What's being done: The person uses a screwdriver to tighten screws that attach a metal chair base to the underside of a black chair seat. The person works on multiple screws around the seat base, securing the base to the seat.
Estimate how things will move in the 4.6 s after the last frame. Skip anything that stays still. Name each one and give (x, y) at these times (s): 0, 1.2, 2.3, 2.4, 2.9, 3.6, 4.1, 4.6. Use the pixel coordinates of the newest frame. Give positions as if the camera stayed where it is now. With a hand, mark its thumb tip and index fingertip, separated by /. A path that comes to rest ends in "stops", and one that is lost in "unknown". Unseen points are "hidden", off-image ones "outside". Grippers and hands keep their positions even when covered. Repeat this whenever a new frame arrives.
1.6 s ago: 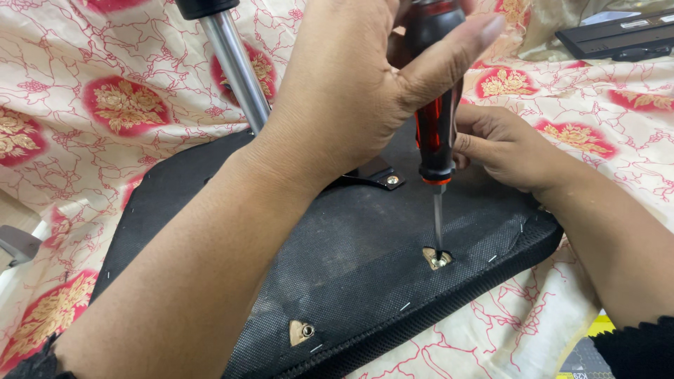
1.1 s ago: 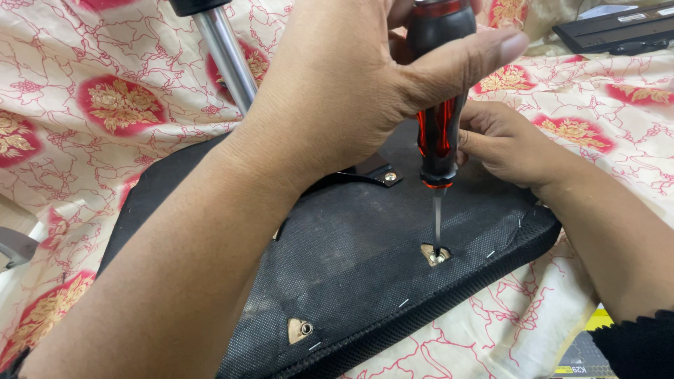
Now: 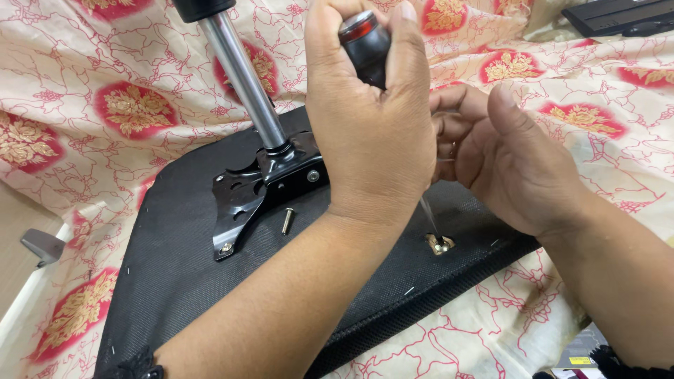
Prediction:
black and red screwdriver: (377, 68) (446, 140) (419, 143) (420, 138) (417, 137) (396, 143) (415, 138) (400, 144)
left hand: (408, 14)/(381, 36) outside/(469, 35) (465, 62)/(400, 35) (457, 46)/(405, 36) outside/(430, 18) (423, 49)/(374, 56) outside (398, 26)/(377, 45)
right hand: (507, 83)/(419, 108) (455, 179)/(453, 164) (433, 209)/(427, 173) (427, 201)/(439, 179) (425, 203)/(438, 173) (429, 200)/(426, 171) (425, 210)/(440, 199) (420, 214)/(428, 211)

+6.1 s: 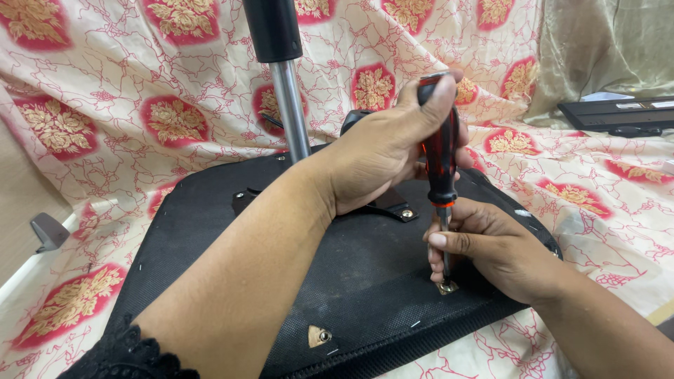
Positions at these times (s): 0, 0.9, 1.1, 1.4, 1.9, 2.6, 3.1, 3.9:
black and red screwdriver: (441, 172) (432, 175) (434, 172) (426, 179) (418, 179) (428, 172) stops
left hand: (441, 91)/(461, 83) (461, 111)/(435, 106) (419, 74)/(460, 73) (435, 105)/(434, 97) (439, 84)/(425, 98) (418, 75)/(446, 71) (426, 76)/(424, 83) (413, 72)/(429, 77)
right hand: (437, 235)/(434, 242) (439, 233)/(430, 249) (440, 231)/(432, 246) (436, 236)/(426, 257) (432, 237)/(418, 251) (441, 225)/(444, 241) (436, 244)/(441, 243) (442, 242)/(441, 245)

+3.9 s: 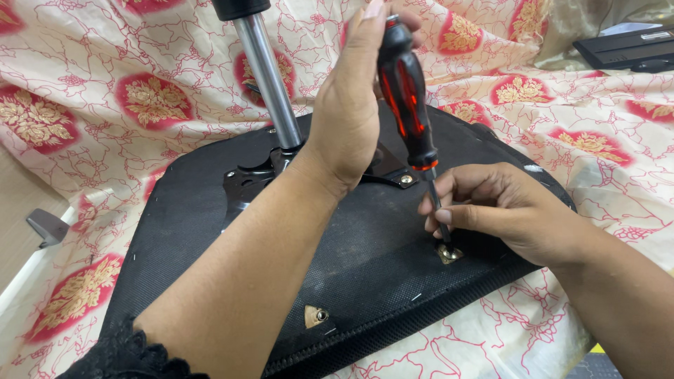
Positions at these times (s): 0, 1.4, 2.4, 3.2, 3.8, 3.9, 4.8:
black and red screwdriver: (417, 137) (425, 139) (436, 132) (408, 141) (404, 139) (408, 136) (421, 133)
left hand: (391, 13)/(415, 20) (438, 67)/(412, 32) (420, 60)/(422, 13) (411, 41)/(415, 26) (378, 53)/(393, 29) (380, 59)/(399, 25) (420, 32)/outside
right hand: (444, 212)/(443, 216) (451, 226)/(438, 229) (455, 189)/(434, 193) (442, 211)/(430, 201) (442, 207)/(426, 208) (443, 207)/(429, 208) (445, 205)/(413, 203)

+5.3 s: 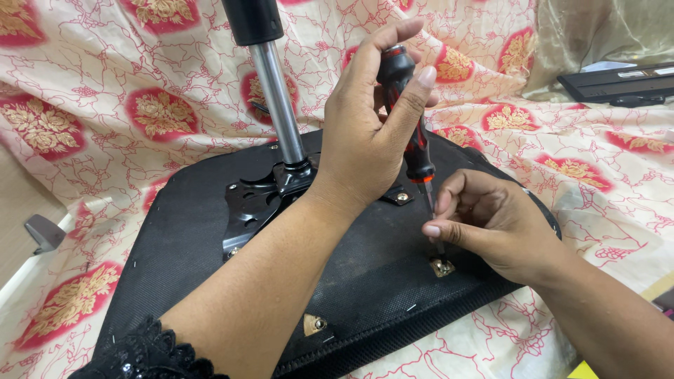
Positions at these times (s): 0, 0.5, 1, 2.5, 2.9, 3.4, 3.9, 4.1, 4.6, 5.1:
black and red screwdriver: (417, 154) (415, 153) (415, 156) (409, 154) (404, 153) (407, 159) (398, 161) (375, 154) (364, 222) (367, 232)
left hand: (430, 76)/(416, 36) (418, 80)/(412, 31) (425, 84)/(413, 33) (427, 101)/(397, 34) (422, 104)/(387, 38) (404, 92)/(384, 45) (412, 102)/(368, 63) (377, 87)/(336, 63) (412, 211)/(422, 175) (406, 236)/(409, 194)
right hand: (434, 230)/(445, 214) (444, 216)/(438, 196) (421, 237)/(432, 219) (435, 215)/(410, 218) (430, 234)/(420, 193) (436, 227)/(411, 209) (427, 240)/(416, 204) (435, 219)/(427, 204) (444, 279)/(431, 271) (434, 276)/(436, 263)

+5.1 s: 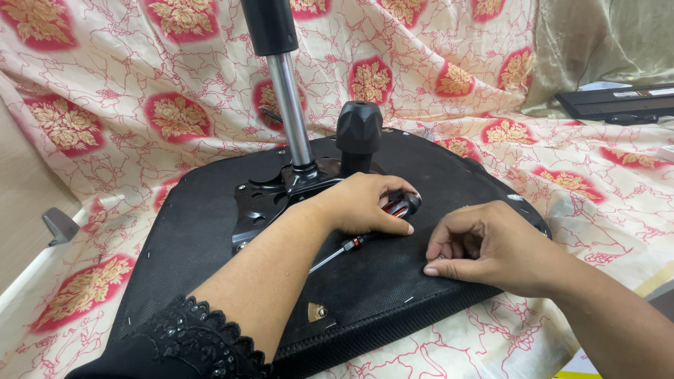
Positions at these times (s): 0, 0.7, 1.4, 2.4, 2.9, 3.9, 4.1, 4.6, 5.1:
right hand: (433, 275)/(436, 263) (434, 273)/(432, 266) (443, 277)/(430, 269) (437, 273)/(428, 265) (441, 278)/(426, 262) (433, 274)/(421, 238) (435, 269)/(421, 256) stops

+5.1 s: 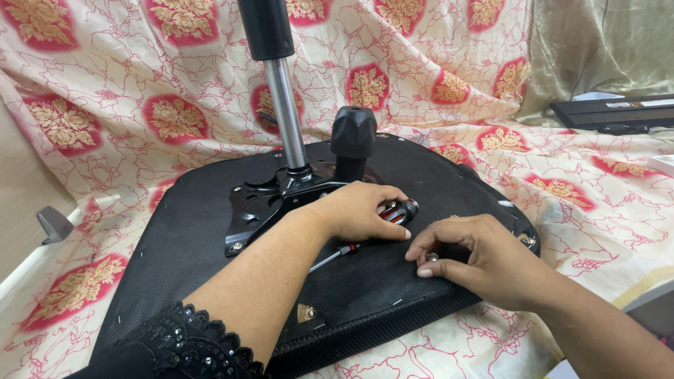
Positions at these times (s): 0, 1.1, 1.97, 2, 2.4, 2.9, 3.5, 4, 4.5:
black and red screwdriver: (369, 236) (343, 165) (437, 182) (443, 180) (516, 156) (634, 145) (615, 147) (583, 144) (566, 145)
silver screw: (432, 258) (376, 223) hidden hidden hidden hidden hidden hidden hidden
left hand: (403, 239)/(404, 205) (369, 167)/(363, 129) (437, 188)/(437, 169) (438, 188)/(439, 177) (430, 190)/(433, 209) (427, 216)/(428, 215) (428, 223)/(430, 218) stops
right hand: (426, 270)/(414, 257) (391, 216)/(381, 212) (474, 169)/(454, 160) (484, 165)/(466, 155) (577, 135)/(558, 135) outside outside/(667, 88) (629, 94)/(613, 81) (583, 71)/(583, 81)

